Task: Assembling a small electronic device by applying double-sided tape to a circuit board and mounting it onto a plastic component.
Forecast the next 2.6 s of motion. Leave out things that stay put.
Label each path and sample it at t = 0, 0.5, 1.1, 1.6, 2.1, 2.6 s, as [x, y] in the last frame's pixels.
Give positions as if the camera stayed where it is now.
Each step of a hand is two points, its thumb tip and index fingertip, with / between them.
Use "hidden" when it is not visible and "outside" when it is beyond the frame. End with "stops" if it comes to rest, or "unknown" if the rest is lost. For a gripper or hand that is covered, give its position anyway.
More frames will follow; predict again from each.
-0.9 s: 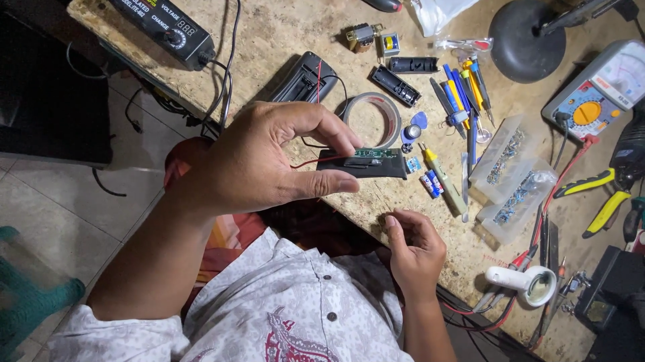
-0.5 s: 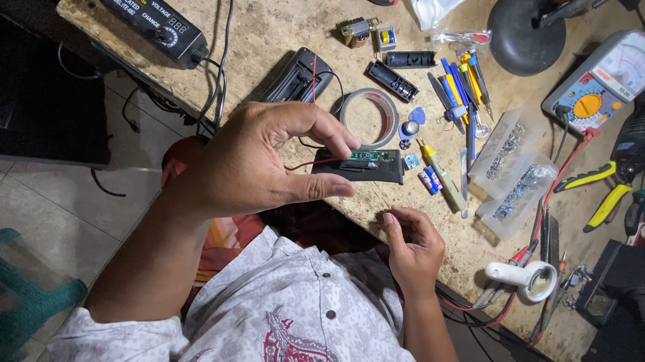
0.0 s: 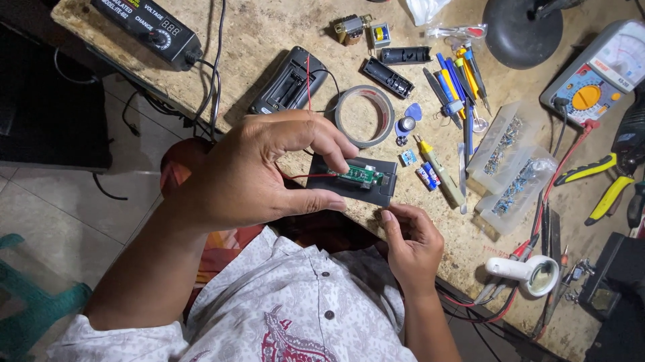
black plastic case with green circuit board: [353, 178] [359, 190] [378, 178] [381, 178] [378, 181] [368, 178]
left hand: [347, 201]/[342, 172] [359, 213]/[358, 187] [370, 213]/[366, 167] [374, 211]/[380, 162] [370, 217]/[377, 168] [364, 210]/[375, 166]
right hand: [387, 214]/[389, 206] [397, 213]/[402, 206] [386, 207]/[391, 167] [383, 203]/[395, 168] [378, 208]/[388, 175] [379, 203]/[389, 172]

